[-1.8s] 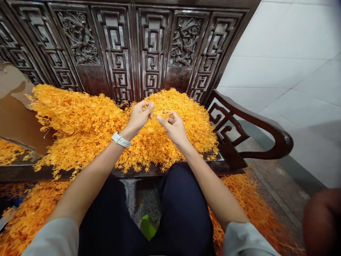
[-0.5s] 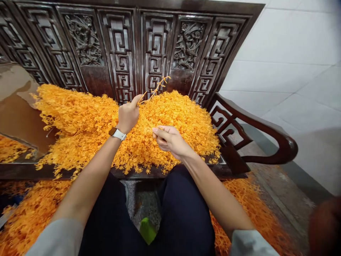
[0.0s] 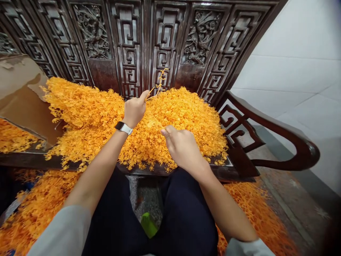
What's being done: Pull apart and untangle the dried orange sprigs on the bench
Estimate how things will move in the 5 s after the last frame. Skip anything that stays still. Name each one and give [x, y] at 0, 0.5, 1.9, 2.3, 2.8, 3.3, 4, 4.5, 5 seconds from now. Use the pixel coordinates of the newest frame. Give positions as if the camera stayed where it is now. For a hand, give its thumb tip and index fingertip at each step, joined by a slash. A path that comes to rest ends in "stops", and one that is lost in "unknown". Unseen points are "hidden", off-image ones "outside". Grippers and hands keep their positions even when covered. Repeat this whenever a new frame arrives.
dried orange sprig: [152, 100] [125, 91] [169, 110] [137, 91] [174, 113] [155, 93] [165, 109] [141, 91] [160, 101]
left hand: [142, 102]/[148, 92] [114, 83]/[120, 90] [159, 114]/[151, 119] [136, 86]/[137, 100] [184, 114]/[164, 111] [170, 111]/[153, 105] [172, 118]/[160, 111] [150, 98]/[139, 99] [175, 106]/[157, 109]
right hand: [163, 130]/[165, 139] [165, 128]/[165, 119] [189, 112]/[197, 116] [193, 109]/[198, 105] [185, 114]/[191, 113] [203, 113]/[209, 113] [175, 118]/[178, 121] [204, 111]/[205, 103] [204, 119]/[211, 118]

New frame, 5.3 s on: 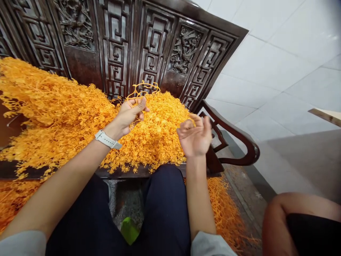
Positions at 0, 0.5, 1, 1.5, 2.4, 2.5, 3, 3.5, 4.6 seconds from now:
dried orange sprig: [141, 91] [154, 96] [165, 119] [165, 123] [164, 128] [164, 129] [164, 127] [134, 90] [150, 108]
left hand: [151, 96]/[141, 105] [159, 103]/[154, 110] [174, 125]/[167, 121] [177, 123]/[165, 124] [167, 132]/[161, 127] [164, 134]/[162, 128] [164, 132]/[162, 127] [136, 94]/[133, 96] [158, 104]/[150, 110]
right hand: [207, 116]/[196, 116] [171, 115]/[172, 123] [176, 113]/[171, 121] [175, 114]/[174, 126] [173, 115]/[171, 129] [174, 114]/[169, 128] [178, 116]/[177, 131] [174, 118]/[177, 117] [156, 97]/[155, 107]

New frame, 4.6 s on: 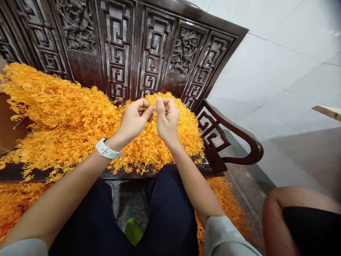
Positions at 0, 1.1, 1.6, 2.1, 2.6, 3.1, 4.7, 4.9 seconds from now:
dried orange sprig: [153, 109] [151, 119] [139, 100] [157, 104] [167, 112] [164, 115] [292, 208] [271, 242]
left hand: [161, 105]/[153, 111] [152, 99]/[149, 108] [132, 87]/[136, 93] [158, 99]/[153, 102] [166, 111]/[159, 114] [162, 117]/[157, 121] [117, 96]/[121, 103] [110, 101]/[113, 105]
right hand: [159, 98]/[158, 108] [186, 96]/[178, 107] [176, 106]/[171, 111] [161, 110]/[161, 114] [165, 109]/[167, 114] [165, 115]/[162, 116] [289, 183]/[274, 172] [232, 175]/[223, 176]

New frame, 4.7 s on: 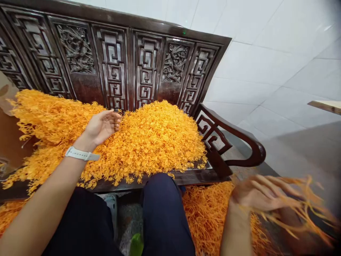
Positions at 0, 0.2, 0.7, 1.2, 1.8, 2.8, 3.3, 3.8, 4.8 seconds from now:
dried orange sprig: [296, 212] [282, 253] hidden hidden hidden hidden hidden hidden hidden
bushy dried orange sprig: hidden hidden hidden hidden hidden hidden hidden [115, 117] [175, 93]
left hand: [113, 111]/[117, 116] [107, 115]/[110, 119] [101, 138]/[98, 125] [107, 133]/[102, 117] [108, 128]/[106, 117] [104, 131]/[98, 118] [108, 132]/[102, 119] [117, 130]/[103, 114] [122, 118]/[110, 107]
right hand: [288, 184]/[273, 174] [233, 179]/[224, 180] [111, 132]/[115, 131] [113, 124]/[117, 126] [136, 118]/[138, 117] [112, 110]/[115, 115] [143, 93]/[153, 93] [115, 114]/[118, 118] [182, 75]/[195, 82]

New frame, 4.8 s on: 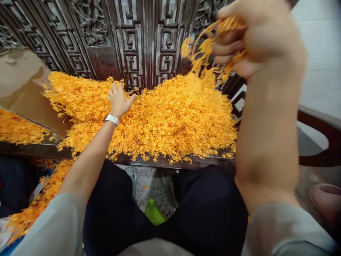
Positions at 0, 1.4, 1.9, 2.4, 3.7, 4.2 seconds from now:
bushy dried orange sprig: [208, 53] [150, 117] [116, 108] [117, 113] [156, 108] [147, 114]
left hand: [138, 97]/[126, 85] [132, 114]/[126, 119] [104, 106]/[102, 110] [106, 107]/[105, 114] [142, 108]/[130, 116] [135, 111]/[132, 119]
right hand: [226, 15]/[251, 24] [163, 125]/[185, 125] [203, 101]/[211, 103] [132, 127]/[133, 129] [181, 171]/[175, 169] [159, 133]/[169, 120]

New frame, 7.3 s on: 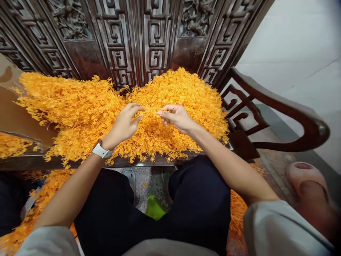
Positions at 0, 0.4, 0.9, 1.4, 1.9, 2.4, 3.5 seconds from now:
bushy dried orange sprig: [151, 112] [122, 116] [138, 94] [155, 113] [116, 95] [135, 96] [143, 110]
left hand: [144, 119]/[146, 114] [125, 101]/[126, 107] [132, 89]/[137, 99] [158, 111]/[149, 118] [106, 82]/[97, 94] [125, 82]/[125, 99] [155, 99]/[135, 106]
right hand: [155, 114]/[160, 116] [168, 123]/[175, 127] [161, 114]/[159, 98] [176, 90]/[174, 101] [195, 102]/[196, 108] [174, 97]/[170, 99] [145, 149]/[154, 149]

